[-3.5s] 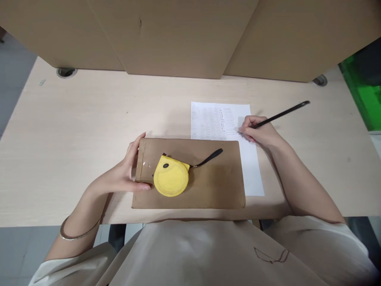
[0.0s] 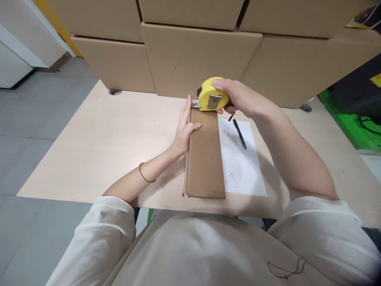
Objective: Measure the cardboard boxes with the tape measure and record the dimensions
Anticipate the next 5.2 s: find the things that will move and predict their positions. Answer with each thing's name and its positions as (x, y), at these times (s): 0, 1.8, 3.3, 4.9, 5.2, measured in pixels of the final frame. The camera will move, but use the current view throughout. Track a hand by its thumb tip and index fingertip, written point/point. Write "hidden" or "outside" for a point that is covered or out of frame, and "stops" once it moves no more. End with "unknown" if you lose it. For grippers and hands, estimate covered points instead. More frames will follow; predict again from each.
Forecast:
small cardboard box: (205, 154) (173, 149) (197, 160) stops
yellow tape measure: (213, 95) (245, 98) (179, 115) (182, 116) (182, 109)
left hand: (198, 125)/(193, 93) (170, 123)/(159, 94) (182, 130)/(182, 117) (182, 130)/(181, 116) (177, 132)/(172, 116)
right hand: (202, 82)/(210, 100) (253, 77)/(238, 98) (166, 106)/(178, 117) (169, 107)/(184, 116) (171, 99)/(184, 113)

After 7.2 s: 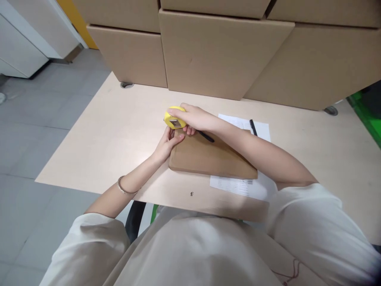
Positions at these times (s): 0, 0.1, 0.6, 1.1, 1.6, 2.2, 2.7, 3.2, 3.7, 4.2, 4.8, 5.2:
yellow tape measure: (176, 118) (175, 118) (233, 119) (270, 130) (250, 121) (182, 117) (216, 141) stops
black pen: (253, 128) (253, 128) (253, 128) (253, 128) (253, 128) (253, 128) (253, 128) (259, 125) (284, 131) stops
left hand: (185, 133)/(182, 124) (185, 134)/(182, 122) (184, 134)/(175, 115) (183, 134)/(172, 115) (182, 133)/(172, 114) (186, 135)/(184, 117) (183, 148)/(177, 115) (179, 150)/(175, 116) stops
right hand: (156, 107)/(174, 115) (157, 110)/(177, 118) (227, 108)/(229, 119) (269, 120)/(262, 131) (244, 111)/(247, 122) (173, 116)/(183, 116) (216, 149)/(220, 128) (251, 132)/(256, 142) (242, 141)/(257, 143) stops

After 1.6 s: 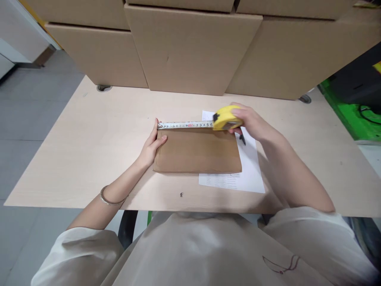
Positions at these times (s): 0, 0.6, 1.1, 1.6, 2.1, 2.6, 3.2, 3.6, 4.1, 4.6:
yellow tape measure: (228, 118) (161, 119) (199, 141) stops
black pen: (242, 135) (242, 135) (242, 135) (239, 121) (262, 126) stops
left hand: (166, 135)/(156, 116) (170, 137)/(167, 118) (168, 150)/(161, 117) (165, 152)/(158, 118) stops
right hand: (221, 109)/(227, 119) (151, 119)/(164, 119) (200, 148)/(202, 126) (234, 127)/(240, 137) (226, 137)/(240, 137) (226, 135)/(242, 138) stops

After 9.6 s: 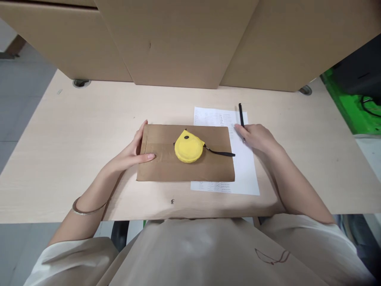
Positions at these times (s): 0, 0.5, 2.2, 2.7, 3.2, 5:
small cardboard box: (186, 153) (186, 153) (187, 159) (188, 160) (193, 158) (157, 154)
yellow tape measure: (189, 147) (189, 147) (219, 86) (169, 80) (189, 83) (237, 82)
black pen: (242, 121) (236, 137) stops
left hand: (156, 156)/(147, 117) (156, 156)/(147, 118) (175, 210)/(177, 158) (181, 114)/(179, 81) (182, 117)/(172, 79) (144, 111)/(145, 89)
right hand: (229, 127)/(246, 138) (208, 132)/(220, 129) (212, 75)/(207, 86) (145, 61)/(163, 94) (173, 62)/(191, 89) (254, 49)/(232, 79)

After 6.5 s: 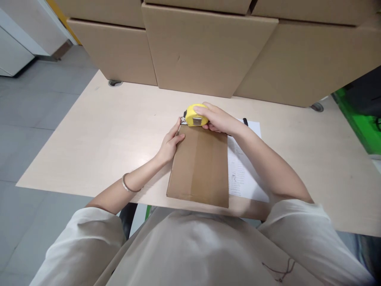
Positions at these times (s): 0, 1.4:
right hand: (186, 106)/(199, 115) (178, 112)/(195, 116)

